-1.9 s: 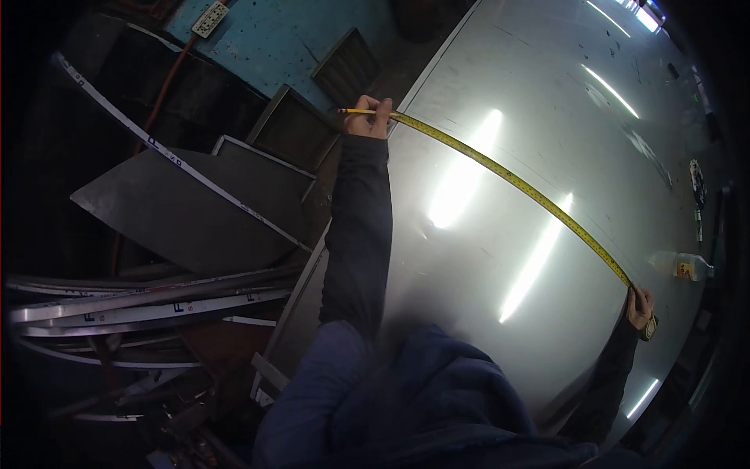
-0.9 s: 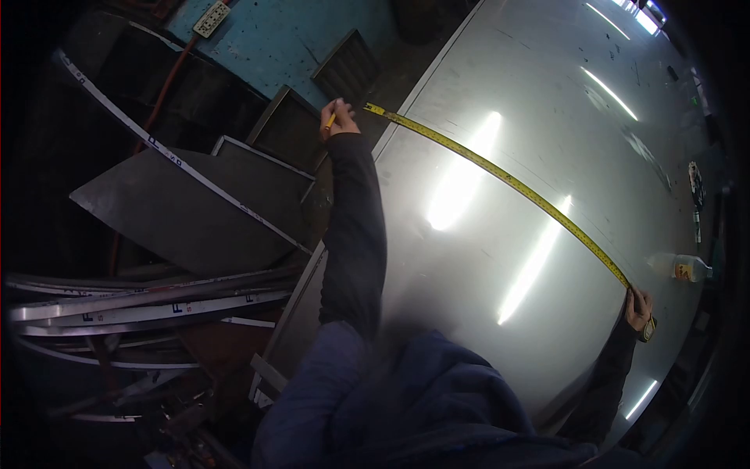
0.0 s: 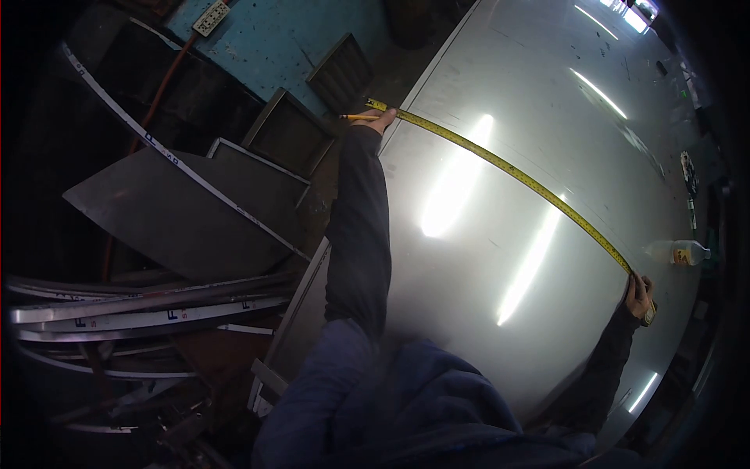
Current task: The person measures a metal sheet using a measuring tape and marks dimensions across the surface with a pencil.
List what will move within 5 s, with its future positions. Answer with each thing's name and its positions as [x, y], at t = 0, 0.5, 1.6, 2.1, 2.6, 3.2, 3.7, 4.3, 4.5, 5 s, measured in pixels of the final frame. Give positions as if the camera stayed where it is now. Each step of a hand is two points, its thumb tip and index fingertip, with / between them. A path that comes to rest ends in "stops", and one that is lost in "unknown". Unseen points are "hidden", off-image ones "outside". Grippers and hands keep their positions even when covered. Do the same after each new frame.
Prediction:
yellow tape measure: [530, 183] [570, 216] [570, 220] [561, 208] [531, 182] [534, 181] [533, 180] [537, 183] [546, 191] [556, 198]
yellow pencil: [361, 117] [333, 108] [322, 107] [330, 108] [362, 115] [370, 113] [370, 113] [360, 111] [348, 109] [345, 107]
left hand: [397, 111]/[387, 116] [369, 104]/[359, 105] [359, 102]/[351, 103] [371, 105]/[361, 98] [399, 110]/[389, 115] [402, 109]/[396, 114] [403, 109]/[394, 116] [396, 110]/[387, 110] [389, 105]/[381, 105] [384, 102]/[377, 106]

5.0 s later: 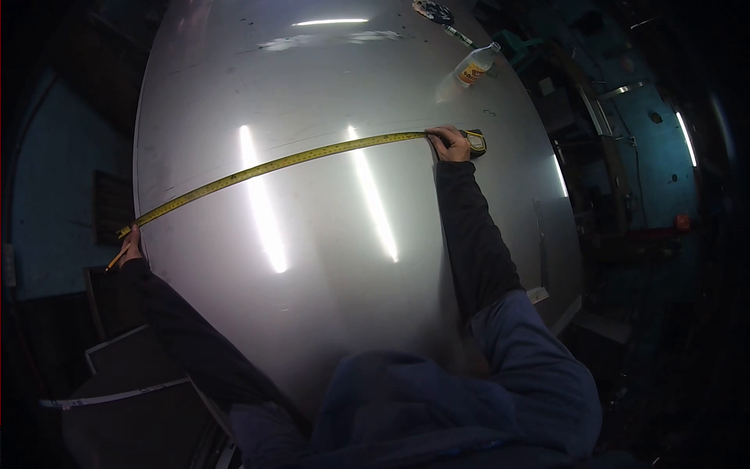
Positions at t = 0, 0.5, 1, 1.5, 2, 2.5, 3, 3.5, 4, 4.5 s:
yellow tape measure: [300, 157] [297, 159] [271, 165] stops
left hand: [134, 225]/[135, 230] [135, 226]/[135, 232] [141, 222]/[143, 228] [143, 223]/[146, 227] [140, 224]/[144, 231] [140, 223]/[144, 230] [142, 223]/[145, 229] [140, 223]/[144, 231] [138, 226]/[141, 232] [118, 229]/[121, 235]

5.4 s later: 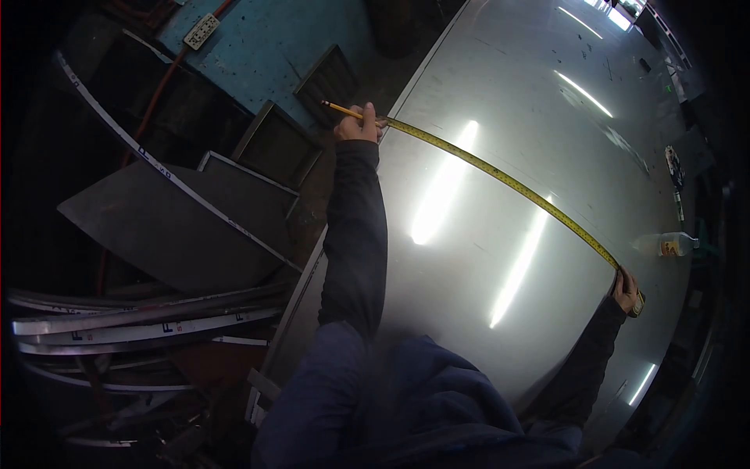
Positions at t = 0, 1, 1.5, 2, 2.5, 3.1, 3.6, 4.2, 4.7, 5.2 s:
yellow tape measure: [518, 186] [564, 217] [570, 224] [526, 194] [516, 186] [517, 187] [516, 187] [516, 186] [516, 187] [513, 178]
yellow pencil: [346, 110] [337, 109] [341, 109] [351, 122] [360, 119] [367, 117] [367, 117] [366, 114] [366, 117] [350, 138]
left hand: [372, 104]/[372, 122] [361, 100]/[364, 114] [363, 100]/[361, 114] [384, 110]/[378, 113] [389, 114]/[384, 117] [393, 119]/[382, 120] [392, 119]/[383, 121] [390, 120]/[380, 121] [391, 121]/[383, 121] [357, 109]/[355, 106]

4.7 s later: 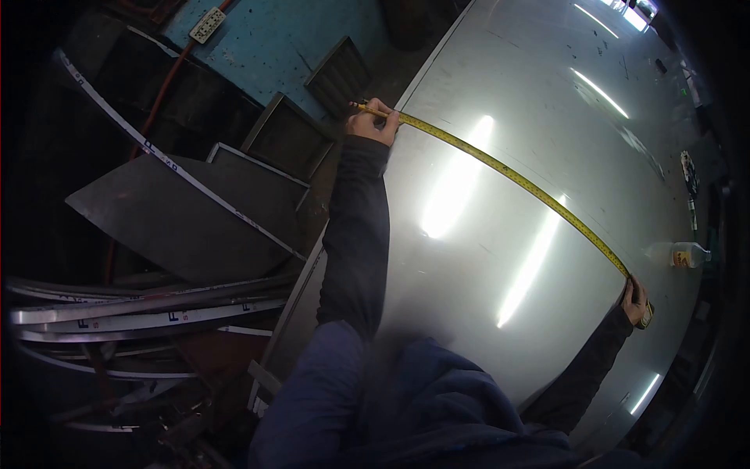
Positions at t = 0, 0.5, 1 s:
yellow tape measure: [527, 185] [524, 176] [522, 276]
yellow pencil: [370, 110] [351, 132] [330, 268]
left hand: [396, 114]/[388, 115] [359, 102]/[356, 99] [331, 240]/[326, 227]
right hand: [631, 283]/[634, 277] [634, 287]/[639, 281] [568, 365]/[612, 351]

